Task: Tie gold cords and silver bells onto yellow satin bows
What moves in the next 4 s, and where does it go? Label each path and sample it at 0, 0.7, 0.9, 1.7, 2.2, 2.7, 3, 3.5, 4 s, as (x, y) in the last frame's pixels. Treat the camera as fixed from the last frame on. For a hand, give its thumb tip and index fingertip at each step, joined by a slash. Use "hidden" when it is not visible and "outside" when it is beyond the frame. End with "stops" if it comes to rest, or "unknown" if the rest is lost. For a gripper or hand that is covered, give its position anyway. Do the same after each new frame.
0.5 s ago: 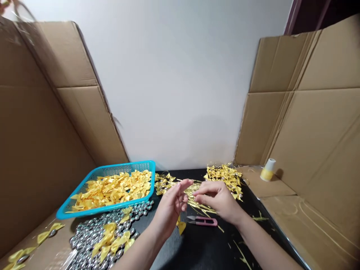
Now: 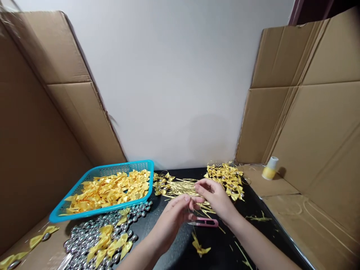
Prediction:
yellow satin bow with gold cord and silver bell: (199, 247) (199, 258) (186, 224) (186, 233) (185, 237) (192, 234) (193, 232) stops
left hand: (191, 196)/(192, 212) (192, 205)/(194, 224) (188, 202)/(191, 217) (188, 211)/(184, 231) (190, 214)/(193, 222) (194, 222)/(201, 210) (198, 216)/(199, 217) (194, 214)/(195, 220) (195, 229)/(195, 238)
right hand: (195, 185)/(195, 189) (192, 203)/(189, 196) (193, 203)/(191, 195) (190, 211)/(187, 199) (189, 216)/(193, 217) (195, 213)/(197, 217) (196, 211)/(198, 215) (199, 208)/(200, 212) (200, 208)/(203, 209)

